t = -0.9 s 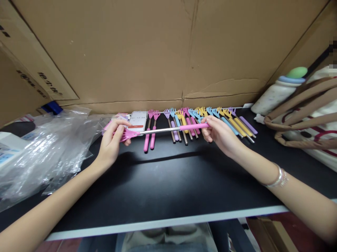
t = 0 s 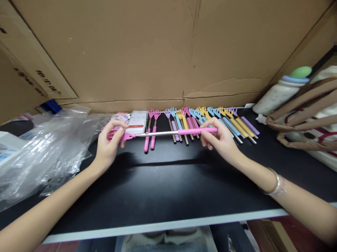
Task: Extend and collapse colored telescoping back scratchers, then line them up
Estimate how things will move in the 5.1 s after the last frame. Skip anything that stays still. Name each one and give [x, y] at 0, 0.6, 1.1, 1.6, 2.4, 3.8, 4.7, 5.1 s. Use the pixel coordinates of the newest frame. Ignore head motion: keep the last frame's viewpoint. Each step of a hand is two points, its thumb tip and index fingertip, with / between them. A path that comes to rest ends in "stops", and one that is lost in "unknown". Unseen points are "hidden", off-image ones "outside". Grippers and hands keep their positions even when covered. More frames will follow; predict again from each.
pink telescoping back scratcher: [163, 133] [160, 136] [161, 143] [163, 143] [168, 137] [165, 142] [167, 146] [167, 145]
left hand: [125, 128]/[126, 129] [123, 130]/[125, 133] [130, 137]/[132, 141] [135, 137]/[136, 139] [142, 142]/[140, 138] [142, 144]/[141, 143] [145, 146]/[144, 146] [146, 147]/[144, 147]
right hand: [201, 131]/[204, 130] [198, 133]/[196, 135] [193, 140]/[194, 143] [193, 141]/[191, 144] [199, 135]/[198, 134] [192, 145]/[192, 147] [190, 147]/[191, 149] [190, 147]/[193, 146]

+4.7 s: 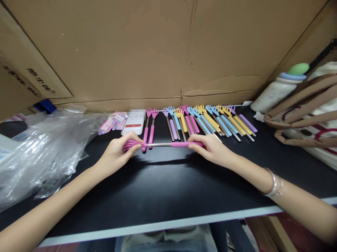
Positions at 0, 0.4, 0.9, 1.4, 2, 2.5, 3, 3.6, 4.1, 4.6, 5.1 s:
pink telescoping back scratcher: [164, 145] [164, 144] [165, 143] [165, 144] [165, 143] [165, 143] [165, 144] [165, 142] [165, 144] [164, 138] [161, 135]
left hand: [142, 146]/[141, 145] [143, 146]/[142, 146] [144, 144]/[142, 145] [145, 145]/[142, 144] [145, 145]/[143, 144] [145, 146]/[143, 144] [145, 144]/[144, 140] [137, 135]/[142, 139] [134, 134]/[141, 141] [135, 132]/[138, 135] [132, 131]/[136, 132]
right hand: [188, 146]/[189, 148] [188, 146]/[191, 144] [188, 144]/[189, 143] [187, 145]/[188, 144] [187, 145]/[188, 144] [187, 146]/[187, 144] [189, 147]/[187, 142] [189, 146]/[187, 142] [189, 146]/[187, 142] [191, 140]/[191, 136] [191, 137]/[190, 134]

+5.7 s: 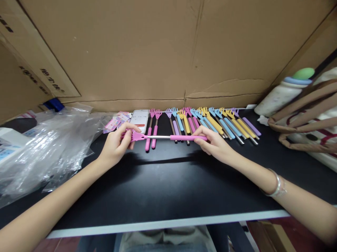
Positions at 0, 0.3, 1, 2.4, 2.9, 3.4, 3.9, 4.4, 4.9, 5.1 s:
pink telescoping back scratcher: [164, 137] [163, 138] [165, 139] [166, 140] [166, 140] [168, 138] [169, 138] [169, 139] [178, 151] [179, 155]
left hand: [132, 131]/[139, 133] [130, 133]/[138, 133] [137, 133]/[140, 136] [140, 135]/[142, 137] [141, 135]/[142, 137] [142, 137]/[144, 137] [143, 137]/[145, 139] [144, 138]/[146, 139] [153, 153]/[158, 149] [158, 157]/[159, 155]
right hand: [193, 139]/[194, 140] [194, 138]/[197, 143] [193, 140]/[195, 143] [193, 144]/[194, 142] [193, 144]/[193, 141] [195, 141]/[196, 138] [195, 139]/[198, 138] [194, 140]/[197, 138] [186, 151]/[178, 146] [185, 154]/[176, 151]

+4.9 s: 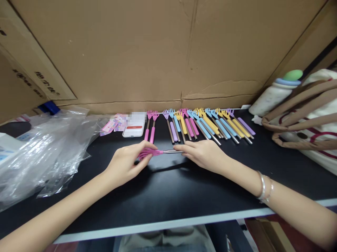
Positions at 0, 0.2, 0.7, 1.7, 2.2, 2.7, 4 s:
pink telescoping back scratcher: [175, 152] [176, 156] [177, 160] [171, 138] [171, 138] [167, 133] [171, 149]
left hand: [150, 155]/[155, 150] [155, 159]/[156, 157] [158, 163]/[151, 163] [83, 148]/[76, 148] [75, 147]/[81, 142] [64, 142]/[63, 139] [143, 154]/[140, 154]
right hand: [183, 152]/[175, 147] [182, 155]/[173, 152] [180, 156]/[180, 157] [257, 132]/[256, 131] [259, 135]/[258, 131] [266, 132]/[266, 127] [200, 147]/[200, 145]

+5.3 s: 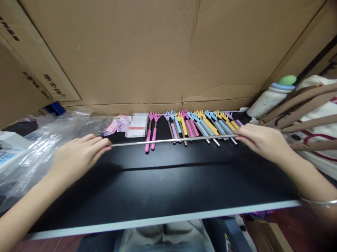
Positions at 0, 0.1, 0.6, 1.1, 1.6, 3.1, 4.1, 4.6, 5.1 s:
pink telescoping back scratcher: [175, 140] [173, 138] [173, 140] [170, 141] [171, 135] [183, 161] [169, 139] [171, 138] [177, 152]
left hand: [108, 147]/[103, 148] [95, 147]/[90, 149] [88, 149]/[83, 148] [73, 150]/[73, 149] [85, 142]/[81, 138] [155, 162]/[148, 164] [66, 148]/[69, 145] [85, 145]/[85, 143] [163, 155]/[157, 156]
right hand: [235, 138]/[234, 137] [247, 135]/[246, 134] [254, 136]/[253, 134] [259, 137]/[260, 136] [253, 133]/[255, 132] [188, 160]/[193, 162] [261, 135]/[263, 133] [250, 134]/[249, 133] [185, 153]/[187, 154]

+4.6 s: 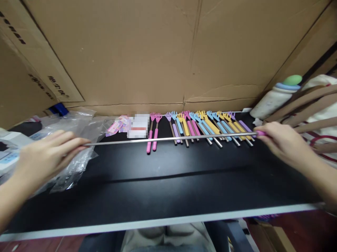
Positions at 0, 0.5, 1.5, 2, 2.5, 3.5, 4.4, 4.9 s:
pink telescoping back scratcher: [172, 139] [178, 154] [174, 146] [172, 148] [172, 146] [178, 159] [178, 146] [184, 146]
left hand: [87, 145]/[88, 143] [165, 156]/[158, 157] [85, 154]/[84, 155] [76, 157]/[76, 153] unknown
right hand: [253, 135]/[252, 134] [187, 154]/[189, 155] [261, 140]/[258, 139] [267, 142]/[264, 139] [262, 141]/[258, 138] [181, 158]/[186, 159] [253, 144]/[253, 141] [264, 144]/[264, 142]

